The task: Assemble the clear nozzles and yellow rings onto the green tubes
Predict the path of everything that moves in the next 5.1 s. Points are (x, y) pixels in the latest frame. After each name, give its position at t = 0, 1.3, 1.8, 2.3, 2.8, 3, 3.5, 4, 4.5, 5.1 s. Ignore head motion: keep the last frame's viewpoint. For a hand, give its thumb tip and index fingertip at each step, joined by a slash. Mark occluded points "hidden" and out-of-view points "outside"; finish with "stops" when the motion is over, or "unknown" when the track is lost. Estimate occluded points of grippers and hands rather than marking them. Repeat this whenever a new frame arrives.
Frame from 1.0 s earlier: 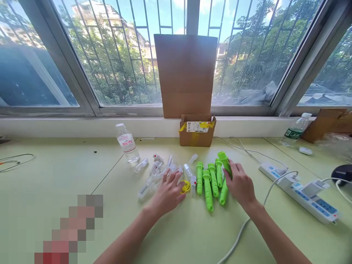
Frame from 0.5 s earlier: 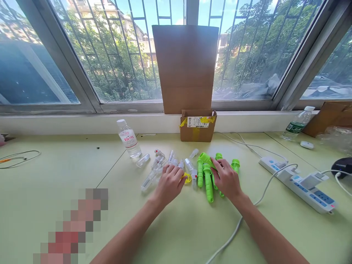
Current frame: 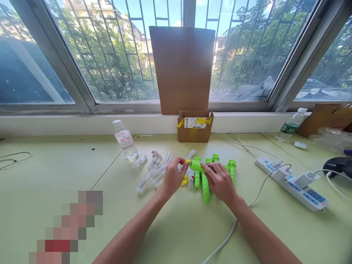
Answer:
green plastic tube: (201, 169) (200, 170) (198, 171) (198, 172) (198, 173) (198, 172) (205, 169) (200, 175) (201, 175) (202, 179)
yellow ring: (187, 162) (189, 167) (188, 167) (187, 168) (186, 168) (186, 168) (189, 170) (188, 167) (190, 168) (191, 171)
left hand: (188, 163)/(186, 164) (193, 171)/(186, 170) (193, 171)/(186, 169) (192, 170)/(186, 167) (191, 170)/(186, 162) (191, 169)/(185, 160) (189, 168)/(183, 162) (190, 166)/(188, 166) (194, 172)/(189, 167) (195, 174)/(190, 170)
right hand: (208, 172)/(201, 164) (209, 173)/(197, 167) (206, 174)/(196, 167) (204, 175)/(194, 167) (204, 175)/(194, 168) (205, 175)/(194, 168) (206, 173)/(203, 161) (200, 177)/(199, 171) (201, 176)/(199, 171) (200, 179)/(197, 166)

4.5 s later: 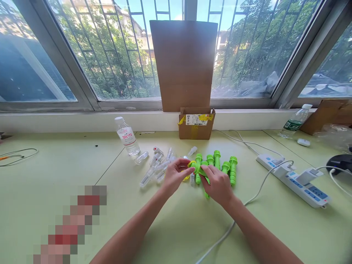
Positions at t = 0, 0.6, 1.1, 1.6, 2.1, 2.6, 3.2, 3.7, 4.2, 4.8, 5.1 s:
green plastic tube: (202, 172) (203, 176) (201, 183) (201, 182) (202, 183) (201, 184) (202, 184) (203, 183) stops
yellow ring: (191, 165) (192, 168) (193, 171) (194, 171) (194, 172) (193, 174) (193, 174) (194, 173) stops
left hand: (195, 169)/(190, 164) (196, 171)/(191, 167) (197, 173)/(197, 169) (198, 174)/(195, 170) (199, 175)/(194, 171) (198, 176)/(191, 173) (198, 176)/(189, 176) (200, 177)/(190, 175) (201, 180)/(193, 173) stops
right hand: (202, 174)/(200, 168) (201, 176)/(198, 164) (196, 183)/(194, 163) (196, 181)/(196, 170) (196, 181)/(197, 171) (196, 183)/(195, 172) (197, 183)/(195, 171) (198, 182)/(196, 170) (198, 181)/(198, 169) stops

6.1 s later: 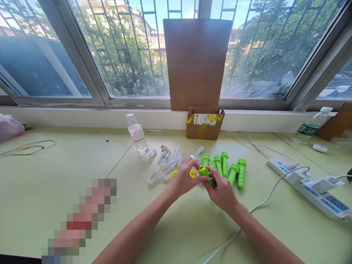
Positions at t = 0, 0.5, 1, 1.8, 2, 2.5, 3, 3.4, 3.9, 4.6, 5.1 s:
green plastic tube: (211, 182) (211, 181) (209, 180) (209, 179) (209, 179) (209, 179) (209, 192) (203, 191) (191, 188) (190, 189) (196, 178)
left hand: (209, 178)/(198, 172) (200, 166)/(198, 164) (192, 165)/(192, 159) (196, 162)/(193, 160) (195, 162)/(193, 160) (197, 161)/(196, 160) (205, 171)/(204, 166) (204, 171)/(201, 167) (204, 170)/(203, 166) (208, 174)/(204, 168) (206, 180)/(206, 172)
right hand: (206, 179)/(205, 168) (204, 177)/(206, 166) (203, 179)/(205, 168) (203, 179)/(205, 167) (204, 179)/(205, 167) (203, 178)/(205, 168) (203, 176)/(205, 168) (202, 179)/(208, 170) (206, 176)/(208, 175) stops

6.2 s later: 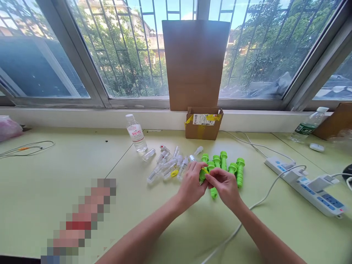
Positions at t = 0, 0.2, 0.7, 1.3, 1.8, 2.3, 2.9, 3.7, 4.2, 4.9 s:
left hand: (207, 178)/(208, 168) (204, 177)/(207, 164) (207, 178)/(204, 165) (216, 181)/(208, 169) (210, 178)/(207, 168) (206, 179)/(206, 168) stops

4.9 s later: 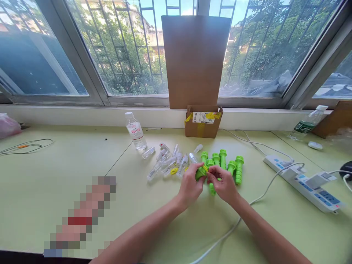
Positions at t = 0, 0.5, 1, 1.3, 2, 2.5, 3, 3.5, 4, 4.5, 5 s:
right hand: (206, 173)/(208, 176) (205, 173)/(206, 173) (202, 175)/(203, 172) (204, 172)/(204, 173) (204, 172)/(209, 170) stops

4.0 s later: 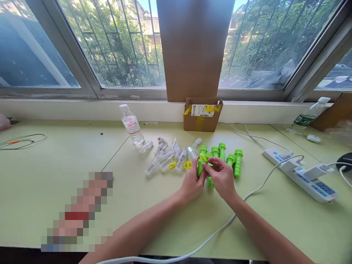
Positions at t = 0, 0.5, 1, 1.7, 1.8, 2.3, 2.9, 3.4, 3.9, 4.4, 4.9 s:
green plastic tube: (200, 167) (200, 167) (202, 165) (203, 163) (202, 163) (204, 161) (201, 165) stops
left hand: (206, 170)/(203, 156) (203, 170)/(200, 155) (201, 169)/(199, 154) (202, 170)/(202, 155) (201, 169)/(200, 156) (201, 168)/(202, 161) (205, 167)/(208, 168) (206, 167)/(208, 164) (205, 170)/(203, 157) (208, 170)/(208, 160) (206, 170)/(204, 158)

